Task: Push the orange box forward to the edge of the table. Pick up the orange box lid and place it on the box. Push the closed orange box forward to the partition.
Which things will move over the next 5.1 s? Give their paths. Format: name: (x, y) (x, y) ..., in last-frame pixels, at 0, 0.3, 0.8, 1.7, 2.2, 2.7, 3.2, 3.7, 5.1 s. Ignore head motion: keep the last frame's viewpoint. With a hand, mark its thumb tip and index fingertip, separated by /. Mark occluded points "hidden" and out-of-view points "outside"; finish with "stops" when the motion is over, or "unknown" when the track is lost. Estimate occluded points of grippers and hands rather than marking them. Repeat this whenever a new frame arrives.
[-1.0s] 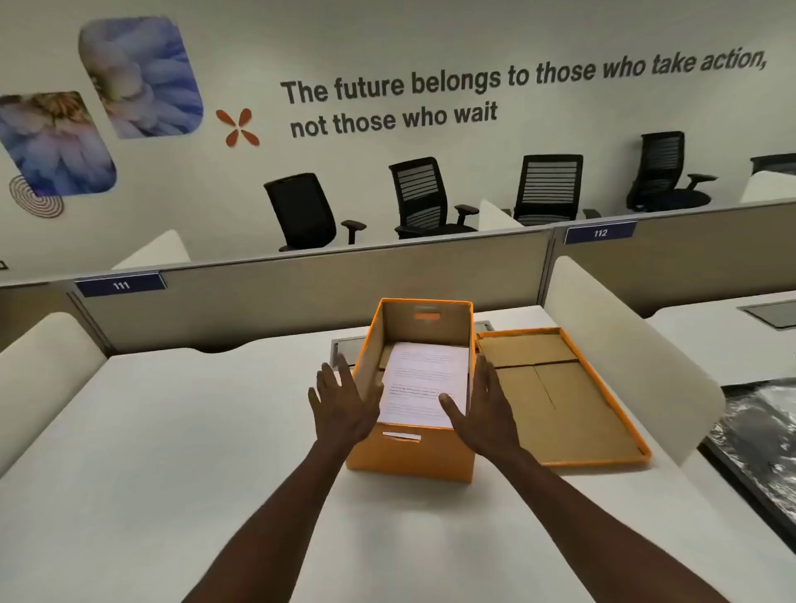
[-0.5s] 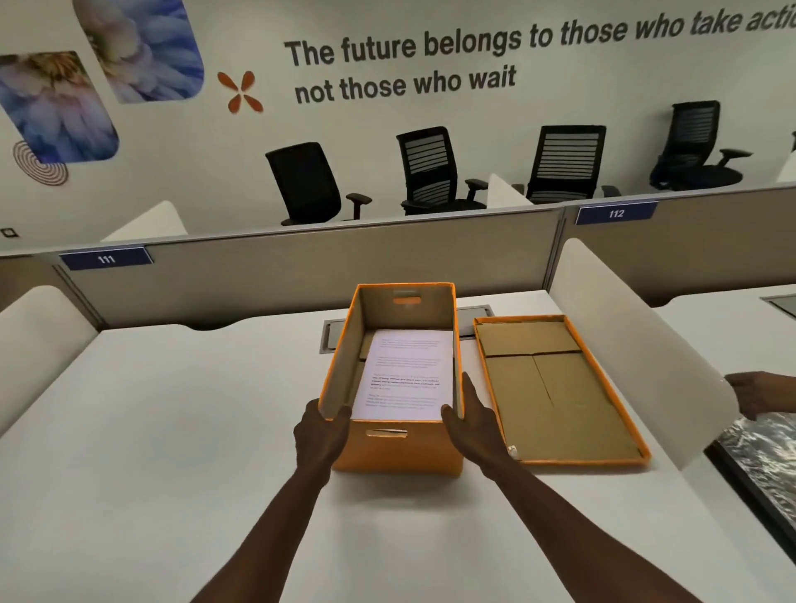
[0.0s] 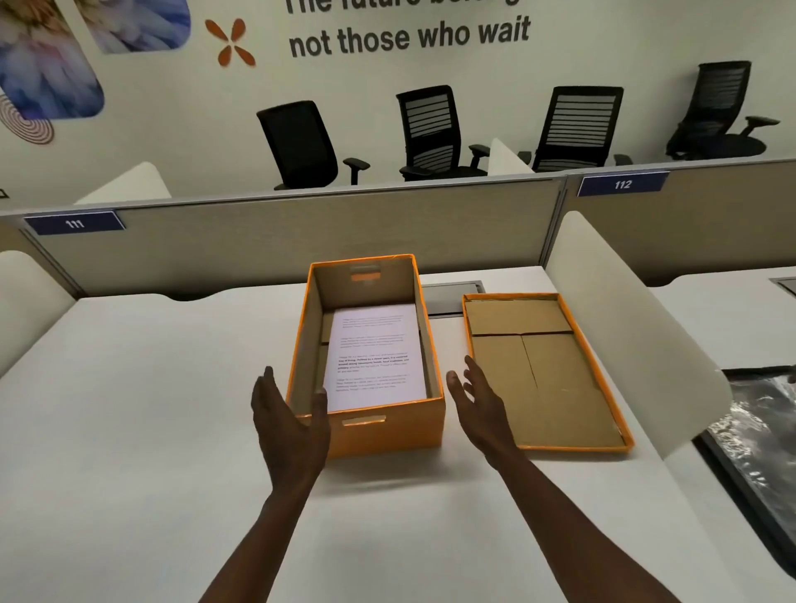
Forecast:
orange box lid: (541, 370) (537, 370) (527, 370) (504, 324) (489, 334) (437, 324) (359, 332) (358, 334) (387, 361)
left hand: (321, 393)/(275, 370) (441, 421)/(441, 405) (522, 433)/(517, 412) (562, 357)/(552, 318) (486, 334)/(469, 307) (403, 360)/(369, 328) (305, 398)/(281, 386) (303, 392)/(282, 374) (308, 255)/(310, 261)
right hand: (449, 376)/(466, 358) (557, 417)/(596, 403) (612, 436)/(622, 411) (583, 385)/(582, 379) (532, 387)/(518, 392) (487, 385)/(500, 361) (415, 370)/(430, 340) (409, 369)/(425, 341) (401, 249)/(404, 250)

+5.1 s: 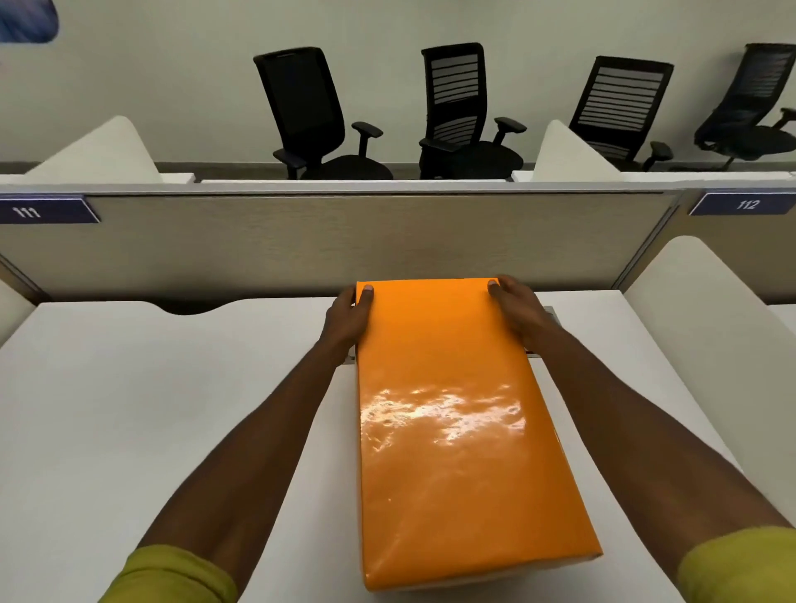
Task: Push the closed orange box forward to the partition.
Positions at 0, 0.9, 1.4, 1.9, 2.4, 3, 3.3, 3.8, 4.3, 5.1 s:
orange cardboard box: (473, 581) (473, 581) (473, 581) (469, 570) (469, 574) outside outside outside outside outside
orange box lid: (458, 420) (455, 410) (461, 422) (477, 449) (469, 464) (470, 493) (350, 510) outside outside outside
left hand: (368, 285)/(364, 286) (371, 284)/(358, 280) (424, 535)/(377, 441) (432, 575)/(356, 469) outside/(351, 510) outside/(333, 531) outside/(220, 550) outside outside outside
right hand: (491, 282)/(489, 279) (488, 281)/(497, 273) (512, 523)/(547, 427) (533, 551)/(590, 455) (525, 579)/(565, 477) (545, 568)/(556, 488) (445, 591)/(474, 501) (66, 584)/(165, 492) outside/(4, 446) outside

